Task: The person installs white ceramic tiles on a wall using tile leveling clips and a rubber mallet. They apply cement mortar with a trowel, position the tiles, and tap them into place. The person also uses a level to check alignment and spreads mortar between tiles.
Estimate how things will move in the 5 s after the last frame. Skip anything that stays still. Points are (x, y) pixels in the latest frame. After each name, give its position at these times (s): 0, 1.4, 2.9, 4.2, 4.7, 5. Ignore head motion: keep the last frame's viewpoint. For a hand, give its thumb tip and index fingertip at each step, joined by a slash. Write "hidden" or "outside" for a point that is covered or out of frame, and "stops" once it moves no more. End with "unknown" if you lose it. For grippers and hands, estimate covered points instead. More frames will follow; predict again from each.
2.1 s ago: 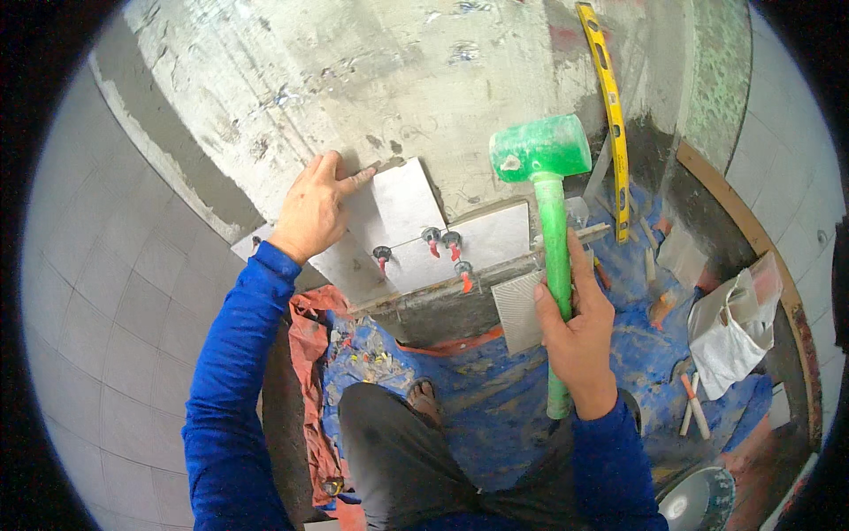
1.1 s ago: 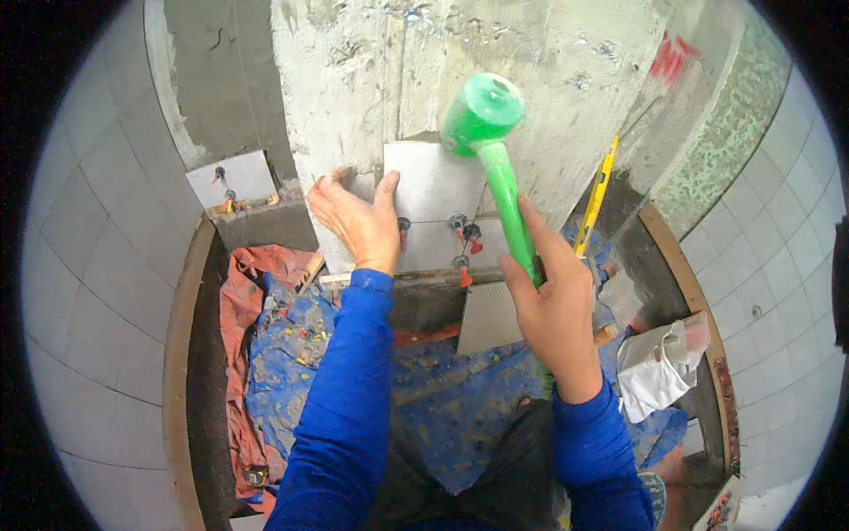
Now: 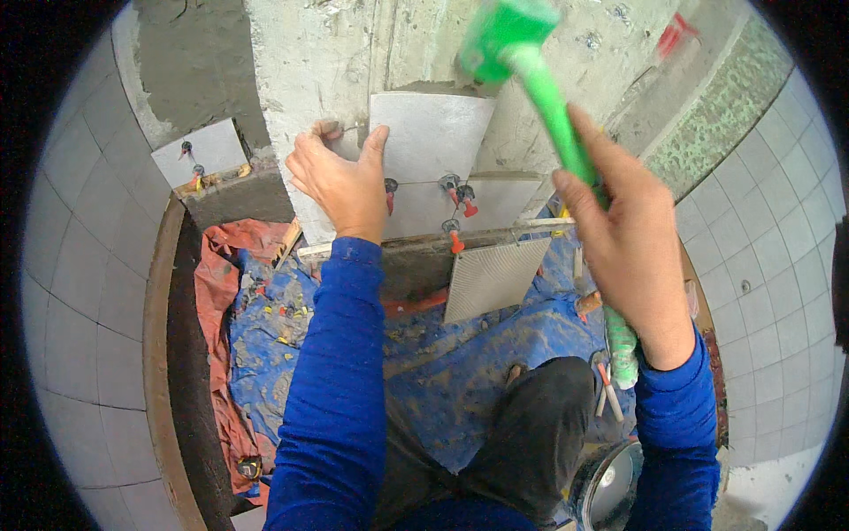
green rubber mallet: (557, 126) (484, 149) (524, 224) (514, 215) stops
left hand: (385, 136)/(329, 127) (385, 138)/(334, 126) (366, 174)/(342, 170) (361, 180)/(353, 166) (364, 178)/(353, 170) (362, 166)/(340, 166)
right hand: (568, 182)/(576, 116) (509, 206)/(504, 139) (509, 253)/(511, 242) stops

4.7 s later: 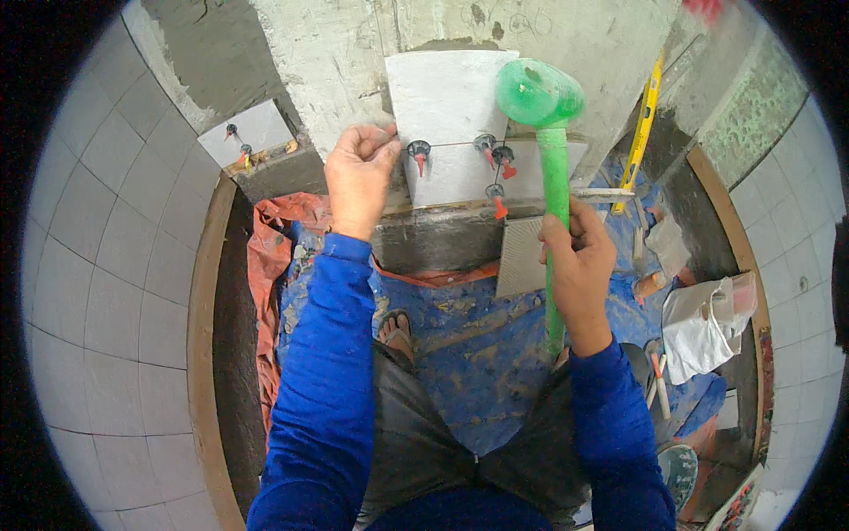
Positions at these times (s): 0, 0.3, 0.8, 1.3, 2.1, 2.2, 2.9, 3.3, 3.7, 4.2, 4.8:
green rubber mallet: (556, 179) (554, 176) (507, 180) (354, 229) (356, 233) (358, 231) (370, 232) (380, 219) (388, 240) (411, 267) (444, 340)
left hand: (397, 142)/(385, 135) (396, 131)/(374, 133) (348, 117)/(343, 127) (247, 146)/(264, 149) (254, 144)/(265, 147) (254, 145)/(264, 147) (254, 142)/(267, 146) (260, 141)/(274, 141) (273, 136)/(287, 141) (381, 148)/(381, 139) (384, 154)/(379, 140)
right hand: (546, 220)/(555, 200) (545, 221)/(551, 200) (507, 238)/(516, 214) (376, 262)/(392, 244) (357, 257)/(374, 241) (357, 258)/(374, 242) (357, 266)/(372, 252) (371, 254)/(384, 242) (373, 276)/(388, 265) (396, 293)/(409, 282) (419, 350)/(432, 346)

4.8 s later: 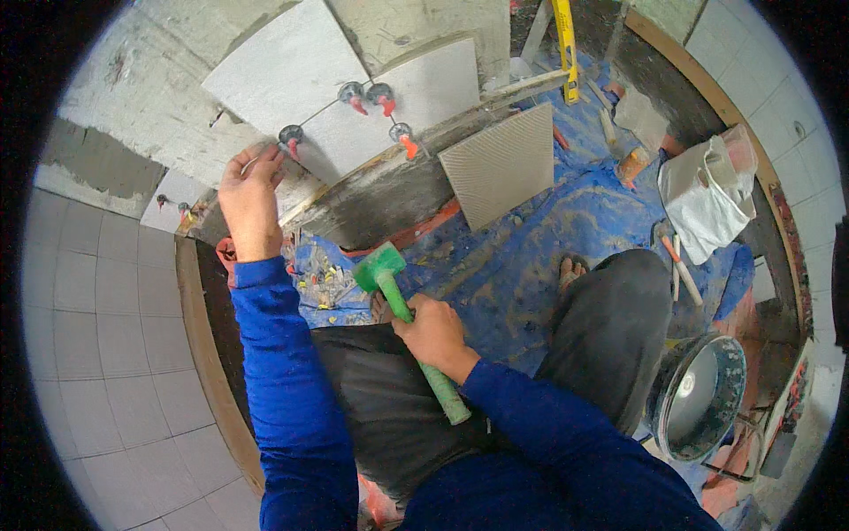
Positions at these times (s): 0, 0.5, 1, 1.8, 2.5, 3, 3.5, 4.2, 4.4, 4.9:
green rubber mallet: (399, 308) (468, 333) (478, 343) stops
left hand: (269, 156)/(264, 145) (267, 154)/(259, 148) (270, 151)/(261, 150) (275, 158)/(272, 147) (271, 155)/(267, 147) (270, 159)/(266, 147) (250, 154)/(247, 146) (213, 128)/(235, 115) (208, 130)/(229, 114) (187, 129)/(204, 110)
right hand: (395, 321)/(410, 312) (457, 331)/(465, 326) (466, 335)/(475, 324) (355, 12)/outside (358, 8)/outside (361, 11)/outside (535, 88)/(532, 62) (542, 91)/(541, 77) (534, 88)/(535, 74) (537, 87)/(541, 73)

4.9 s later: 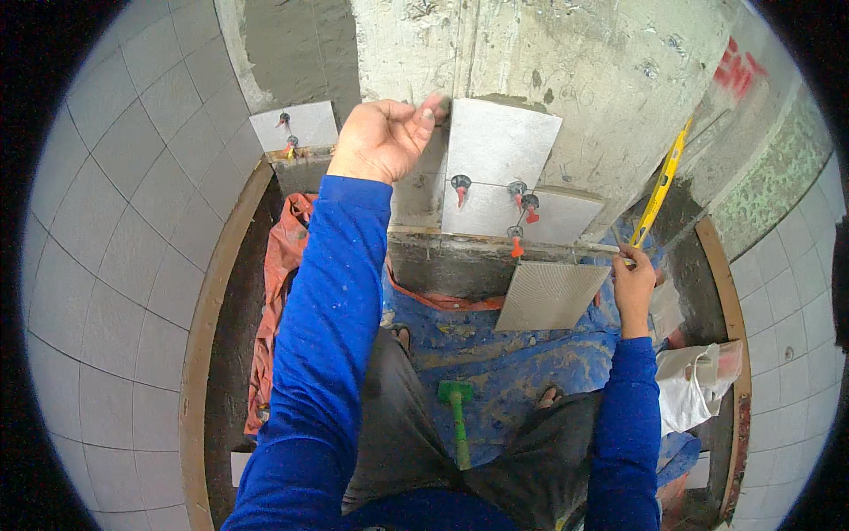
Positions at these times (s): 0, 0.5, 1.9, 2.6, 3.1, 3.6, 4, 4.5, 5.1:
left hand: (403, 106)/(417, 104) (402, 174)/(414, 166) (562, 274)/(566, 231) unknown
right hand: (616, 257)/(622, 248) (627, 268)/(630, 263) (587, 262)/(606, 241) unknown

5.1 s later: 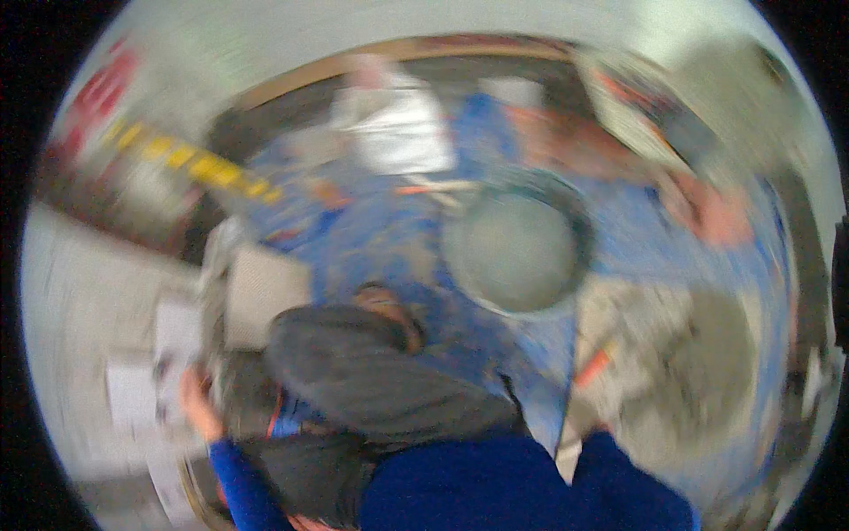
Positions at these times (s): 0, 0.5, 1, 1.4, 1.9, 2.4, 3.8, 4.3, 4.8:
trowel with blue and white handle: (639, 367) (670, 265) (124, 278) (175, 287) (173, 311) (145, 306) (123, 316) (132, 299) (166, 315)
left hand: (188, 375)/(193, 363) (212, 368)/(211, 359) (251, 411)/(246, 405) (275, 436)/(269, 430) (272, 411)/(264, 401) (277, 408)/(269, 397) (267, 397)/(257, 387) stops
right hand: (612, 393)/(625, 397) (656, 233)/(666, 212) (152, 272)/(144, 254) (190, 286)/(188, 278) (184, 307)/(183, 303) (155, 302)/(156, 290) (147, 286)/(138, 294) (172, 273)/(158, 272) (206, 305)/(198, 290)

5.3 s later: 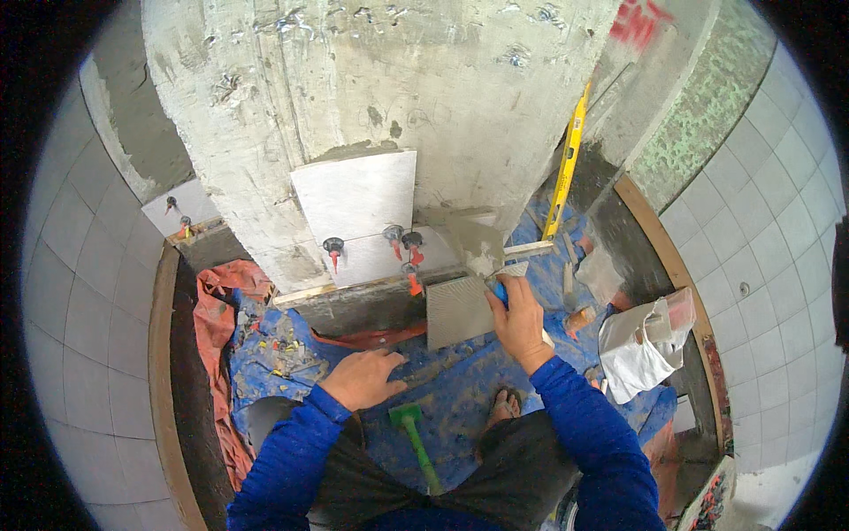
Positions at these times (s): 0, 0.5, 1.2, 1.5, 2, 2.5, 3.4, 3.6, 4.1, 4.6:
trowel with blue and white handle: (491, 281) (480, 280) (515, 292) (515, 281) (519, 252) (504, 189) (508, 204) (515, 211) (536, 185) (525, 202)
right hand: (491, 296)/(500, 276) (477, 292)/(486, 276) (514, 309)/(522, 290) (519, 299)/(522, 279) (528, 267)/(527, 245) (516, 194)/(517, 182) (517, 208)/(540, 201) (522, 217)/(543, 210) (549, 197)/(546, 177) (534, 213)/(530, 192)

